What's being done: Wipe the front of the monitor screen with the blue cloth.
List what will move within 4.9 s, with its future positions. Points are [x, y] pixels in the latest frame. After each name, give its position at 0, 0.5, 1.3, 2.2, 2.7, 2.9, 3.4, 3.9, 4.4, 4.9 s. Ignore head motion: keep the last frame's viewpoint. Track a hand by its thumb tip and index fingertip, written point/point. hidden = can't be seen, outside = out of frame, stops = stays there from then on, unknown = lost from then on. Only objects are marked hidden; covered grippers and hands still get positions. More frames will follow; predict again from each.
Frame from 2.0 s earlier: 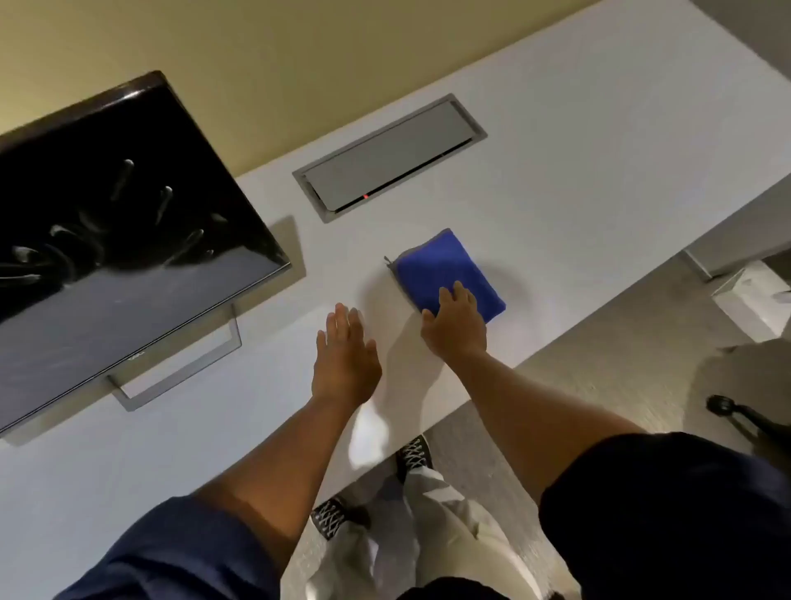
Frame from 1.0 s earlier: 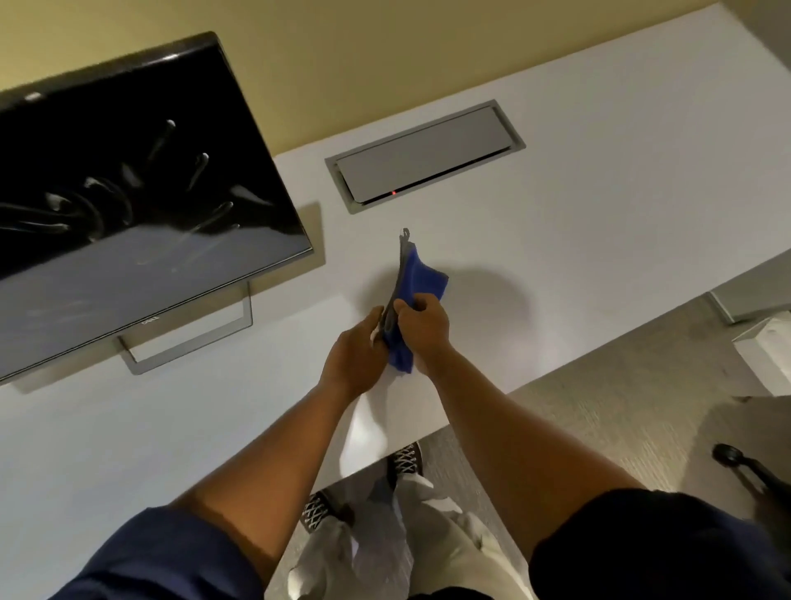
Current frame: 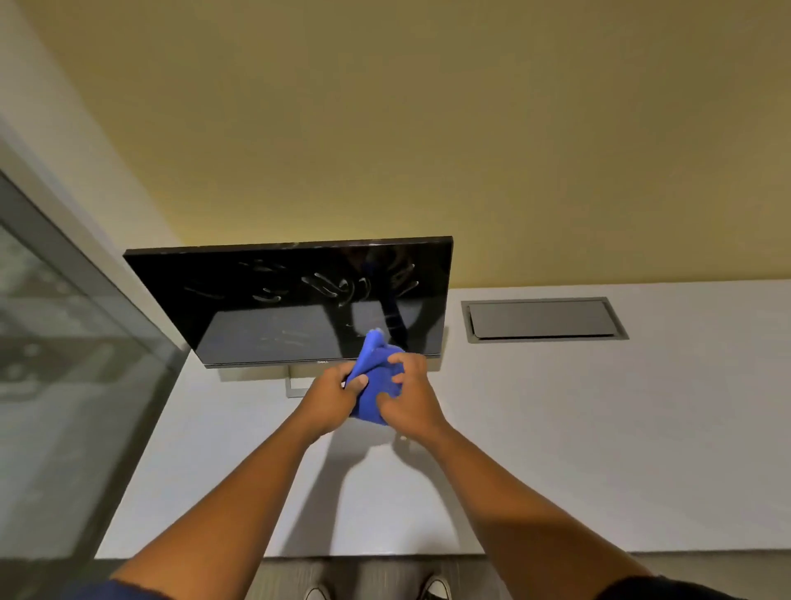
blue cloth: [374, 377] [277, 376] [169, 292] [236, 291] [281, 293] [299, 298] [257, 290] [262, 307] [288, 336] [251, 340]
left hand: [362, 377]/[377, 375] [278, 349]/[286, 355] [112, 278]/[112, 250] [125, 273]/[127, 243] [131, 273]/[131, 241] [132, 273]/[132, 242] [137, 273]/[131, 241] [152, 304]/[144, 267] [169, 333]/[163, 303] [175, 337]/[167, 308]
right hand: [381, 397]/[386, 363] [260, 392]/[280, 369] [159, 293]/[163, 294] [219, 275]/[232, 274] [260, 280]/[273, 272] [285, 282]/[295, 276] [229, 279]/[240, 268] [236, 299]/[245, 283] [267, 353]/[257, 339] [230, 348]/[224, 334]

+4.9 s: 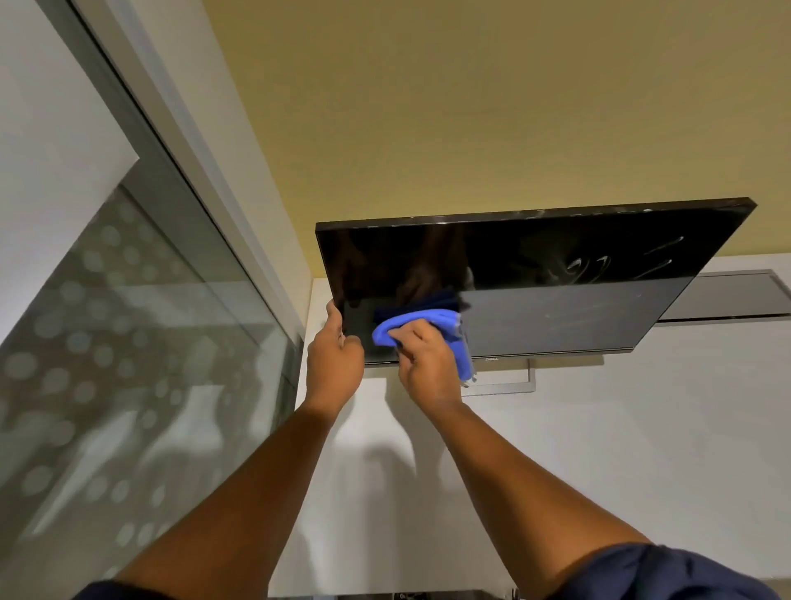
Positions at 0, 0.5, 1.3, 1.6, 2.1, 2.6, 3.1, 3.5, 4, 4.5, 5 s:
blue cloth: [430, 335] [467, 331] [431, 305] [403, 269] [379, 247] [477, 241] [390, 251] [558, 246] [439, 256] [419, 250] [446, 252]
left hand: [347, 336]/[327, 299] [342, 337]/[332, 302] [343, 339]/[338, 294] [333, 306]/[325, 256] [323, 272]/[334, 228] [323, 272]/[313, 222] [326, 266]/[333, 225] [313, 253]/[322, 205] [326, 263]/[316, 204] [329, 273]/[298, 204] [330, 265]/[337, 206]
right hand: [404, 346]/[394, 329] [450, 343]/[443, 327] [409, 328]/[391, 305] [378, 277]/[360, 256] [345, 247]/[324, 223] [447, 259]/[433, 221] [350, 237]/[338, 225] [515, 245]/[499, 218] [410, 236]/[390, 211] [372, 228]/[362, 218] [400, 212]/[400, 206]

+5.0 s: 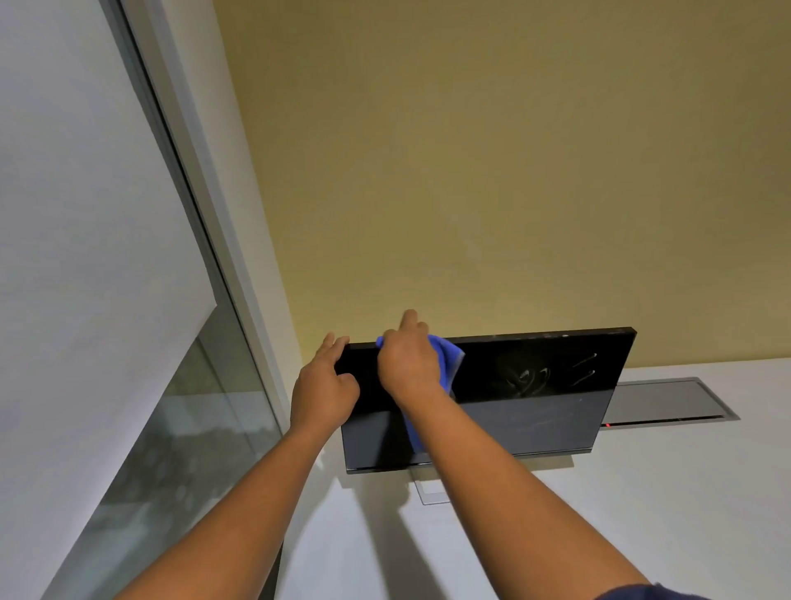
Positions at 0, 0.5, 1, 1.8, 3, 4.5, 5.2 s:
blue cloth: [428, 369] [482, 374] [488, 397] [526, 366] [504, 344] [606, 350] [595, 374]
left hand: [341, 380]/[347, 335] [409, 376]/[414, 332] [427, 383]/[433, 341] [424, 372]/[432, 327] [430, 372]/[436, 327] [440, 371]/[441, 325] [488, 369]/[491, 324]
right hand: [394, 340]/[393, 335] [469, 361]/[463, 343] [503, 371]/[505, 369] [510, 357]/[506, 336] [478, 354]/[466, 331] [602, 345]/[600, 323] [615, 351]/[623, 339]

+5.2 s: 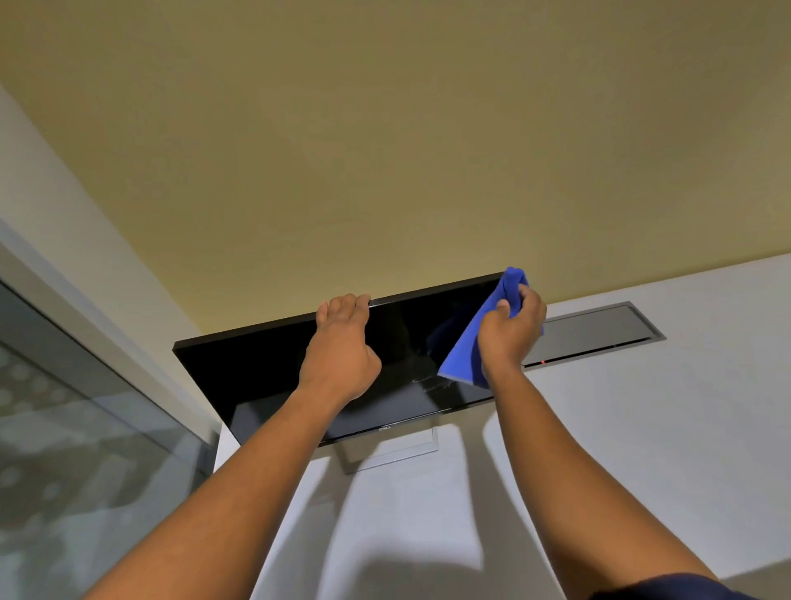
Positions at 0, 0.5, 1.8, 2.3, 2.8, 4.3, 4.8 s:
blue cloth: [487, 329] [491, 309] [448, 334] [469, 399] [426, 408] [432, 343] [408, 339]
right hand: [506, 301]/[515, 286] [499, 287]/[501, 269] [427, 336]/[418, 323] [481, 388]/[483, 380] [409, 418]/[392, 408] [423, 344]/[415, 329] [394, 338]/[388, 324]

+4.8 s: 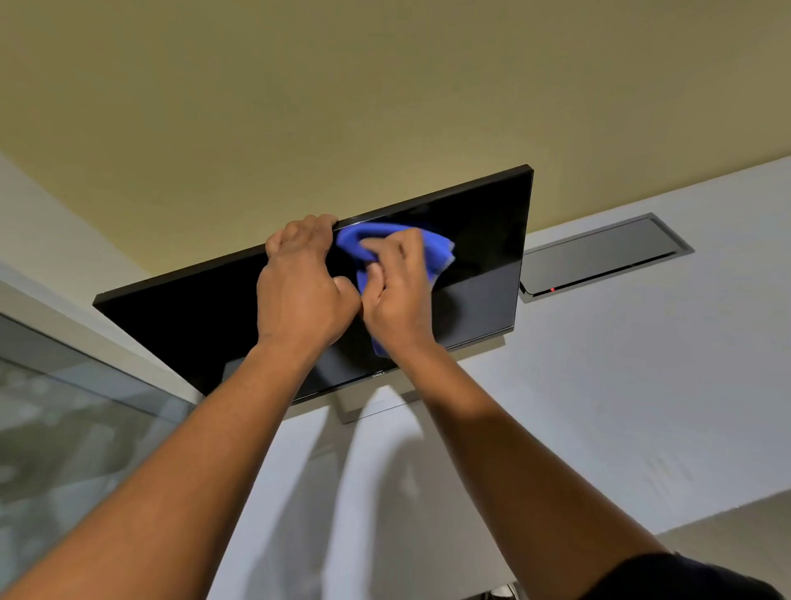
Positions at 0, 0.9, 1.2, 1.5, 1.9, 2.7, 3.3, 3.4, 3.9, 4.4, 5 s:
blue cloth: [395, 262] [445, 363] [351, 401] [407, 368] [352, 363] [367, 376] [291, 376] [308, 386] [330, 343] [262, 369] [212, 305]
left hand: [331, 279]/[330, 219] [335, 279]/[335, 216] [323, 283]/[330, 214] [242, 305]/[241, 236] [227, 314]/[228, 245] [221, 311]/[230, 243] [220, 309]/[230, 246] [213, 314]/[228, 246] [139, 337]/[136, 269] [124, 333]/[135, 264] [120, 337]/[130, 270]
right hand: [377, 262]/[370, 245] [472, 336]/[481, 331] [376, 370]/[379, 369] [428, 344]/[434, 335] [342, 373]/[334, 361] [371, 375]/[353, 364] [293, 384]/[275, 375] [312, 394]/[292, 389] [350, 313]/[353, 294] [256, 360]/[238, 357] [193, 317]/[175, 305]

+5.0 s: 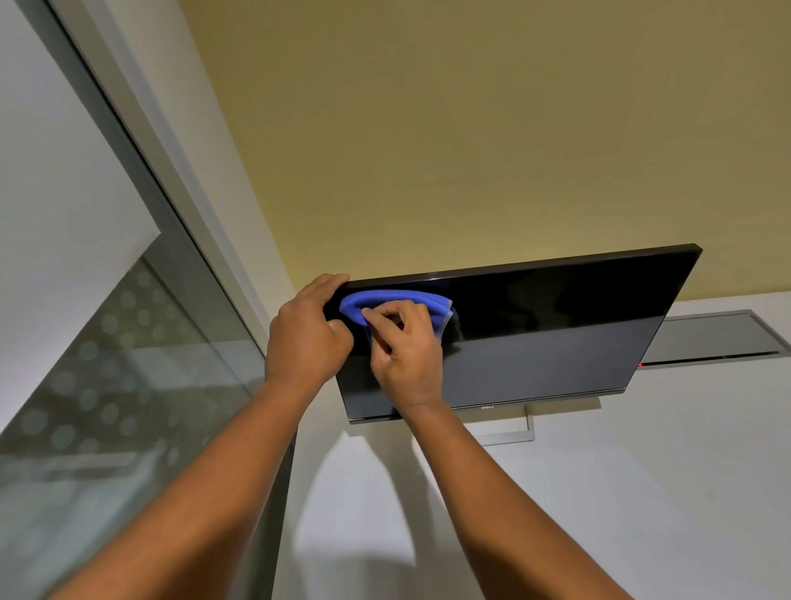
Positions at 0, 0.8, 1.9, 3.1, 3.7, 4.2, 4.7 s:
blue cloth: [398, 314] [415, 293] [700, 282] [611, 399] [637, 361] [657, 342] [629, 383]
left hand: [326, 326]/[344, 274] [333, 331]/[352, 276] [543, 291]/[538, 245] [647, 309]/[653, 247] [642, 309]/[655, 244] stops
right hand: [380, 322]/[369, 309] [372, 300]/[367, 278] [711, 278]/[690, 239] [647, 358]/[613, 372] [677, 317]/[652, 317] [685, 298]/[669, 287] [655, 344]/[642, 335]

